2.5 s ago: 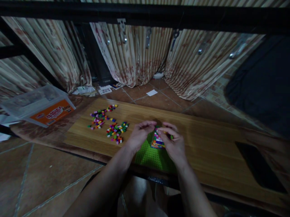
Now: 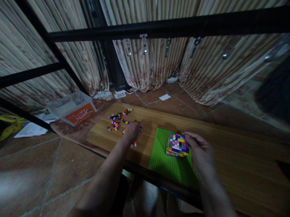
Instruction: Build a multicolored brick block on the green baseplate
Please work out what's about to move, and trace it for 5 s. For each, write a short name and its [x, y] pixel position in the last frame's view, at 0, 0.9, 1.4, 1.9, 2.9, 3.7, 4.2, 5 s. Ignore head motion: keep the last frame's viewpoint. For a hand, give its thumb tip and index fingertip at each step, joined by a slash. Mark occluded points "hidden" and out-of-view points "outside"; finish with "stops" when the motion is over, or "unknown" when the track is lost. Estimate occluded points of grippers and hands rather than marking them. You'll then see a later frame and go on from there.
small purple brick: hidden [162, 124] [168, 130] [170, 131] [178, 135] [173, 138] stops
small yellow brick: hidden [160, 127] [166, 133] [170, 134] hidden hidden hidden hidden
small green brick: hidden [157, 128] [162, 135] [166, 138] hidden hidden hidden hidden
small white brick: hidden [159, 124] [163, 130] [166, 132] hidden hidden hidden hidden
left hand: [140, 131]/[143, 128] [158, 125]/[160, 122] [165, 127]/[173, 125] [166, 122]/[180, 125] [182, 134]/[177, 139] [169, 133]/[169, 137] [173, 135]/[173, 138] [171, 134]/[171, 138]
right hand: [186, 135]/[185, 133] [194, 132]/[192, 129] [179, 136]/[175, 130] [175, 137]/[172, 131] [182, 135]/[178, 132] [175, 138]/[173, 136] stops

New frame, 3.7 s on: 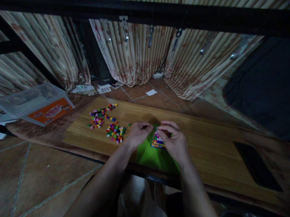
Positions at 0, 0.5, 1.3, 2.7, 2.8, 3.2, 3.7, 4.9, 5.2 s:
small yellow brick: hidden hidden hidden [158, 127] [158, 128] [165, 124] [165, 128] [170, 135] [169, 137]
left hand: [154, 127]/[154, 131] [158, 128]/[157, 132] [155, 128]/[156, 131] [143, 111]/[163, 116] [143, 112]/[164, 117] [163, 127]/[163, 129] [167, 132]/[164, 136] [159, 126]/[156, 129] [160, 126]/[156, 130]
right hand: [159, 131]/[157, 129] [159, 130]/[158, 129] [160, 130]/[158, 128] [161, 130]/[157, 122] [160, 131]/[156, 124] [167, 127]/[163, 124] [166, 131]/[163, 129] [169, 138]/[169, 136] [168, 140]/[168, 137]

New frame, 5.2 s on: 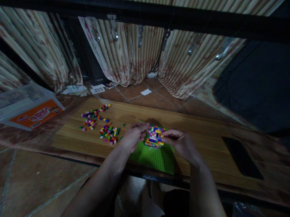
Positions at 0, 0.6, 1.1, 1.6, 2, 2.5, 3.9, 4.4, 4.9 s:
small purple brick: hidden hidden hidden hidden hidden hidden [158, 129] [158, 131] [161, 135]
left hand: [152, 126]/[149, 129] [152, 126]/[149, 129] [152, 125]/[149, 129] [151, 125]/[149, 129] [152, 125]/[149, 129] [151, 125]/[148, 129] [159, 131]/[157, 133] [161, 131]/[159, 136] [151, 126]/[152, 128]
right hand: [161, 139]/[161, 136] [166, 137]/[164, 136] [164, 136]/[164, 132] [163, 138]/[164, 134] [163, 138]/[162, 136] [163, 136]/[164, 136] [162, 133]/[160, 128] [161, 133]/[159, 131] [162, 135]/[161, 135]

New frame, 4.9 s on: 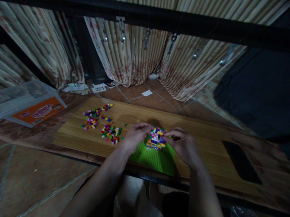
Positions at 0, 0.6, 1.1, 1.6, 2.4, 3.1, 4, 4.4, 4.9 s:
green baseplate with multicolored brick block: [154, 152] [154, 152] [154, 152] [155, 142] [151, 143] stops
small green brick: hidden hidden hidden hidden [146, 128] [156, 128] [158, 128] [157, 127] hidden
small white brick: hidden hidden hidden hidden [146, 121] hidden hidden hidden [140, 124]
small green brick: hidden hidden hidden hidden [144, 124] hidden hidden hidden [138, 126]
left hand: [154, 127]/[154, 129] [154, 128]/[155, 130] [154, 125]/[152, 130] [148, 123]/[146, 128] [129, 110]/[146, 110] [147, 125]/[146, 123] [149, 126]/[148, 125] [148, 125]/[148, 125] [132, 111]/[144, 115]
right hand: [164, 137]/[163, 137] [162, 136]/[165, 135] [172, 131]/[170, 135] [165, 122]/[157, 128] [149, 131]/[145, 128] [159, 130]/[156, 129] [158, 128]/[157, 128] [157, 127]/[160, 126] [160, 126]/[161, 125]

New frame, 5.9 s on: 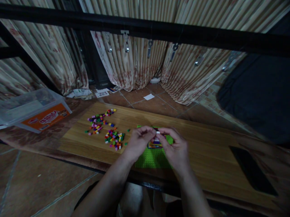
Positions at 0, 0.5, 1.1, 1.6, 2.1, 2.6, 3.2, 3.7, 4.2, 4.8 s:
small white brick: [158, 133] [158, 135] [164, 133] [159, 135] [158, 135] [159, 136] hidden hidden hidden hidden
small green brick: hidden hidden hidden hidden hidden hidden [155, 131] [162, 131] [157, 133] [158, 134]
left hand: [159, 131]/[158, 135] [159, 135]/[158, 139] [148, 127]/[147, 130] [148, 128]/[146, 129] [148, 128]/[146, 129] [152, 130]/[150, 131] [156, 133]/[155, 131] [153, 132]/[153, 130] [150, 132]/[151, 131] [147, 130]/[148, 129]
right hand: [159, 135]/[157, 132] [159, 137]/[157, 135] [166, 134]/[164, 133] [160, 135]/[160, 133] [159, 133]/[164, 133] [159, 134]/[166, 135] [163, 135]/[160, 130] [163, 134]/[160, 132] [159, 135]/[155, 133] [161, 138]/[156, 136]

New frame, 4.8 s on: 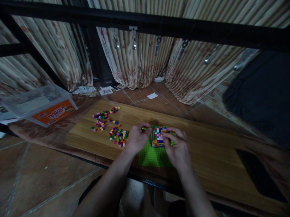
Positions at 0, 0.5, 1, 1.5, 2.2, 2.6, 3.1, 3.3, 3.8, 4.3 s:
pile of loose multicolored bricks: [119, 136] [119, 136] [119, 136] [119, 136] [119, 136] [118, 136] [114, 135] stops
left hand: [151, 129]/[152, 128] [143, 125]/[144, 125] [139, 124]/[138, 123] [115, 154]/[112, 148] [119, 156]/[110, 141] [113, 139]/[109, 128] [106, 131]/[110, 125] [103, 134]/[106, 127] [108, 129]/[112, 123] [112, 123]/[116, 123]
right hand: [165, 137]/[161, 134] [166, 137]/[160, 133] [184, 134]/[180, 130] [185, 141]/[180, 138] [142, 167]/[137, 155] [119, 142]/[127, 127] [114, 140]/[114, 127] [112, 140]/[112, 129] [115, 138]/[112, 132] [112, 138]/[113, 129]

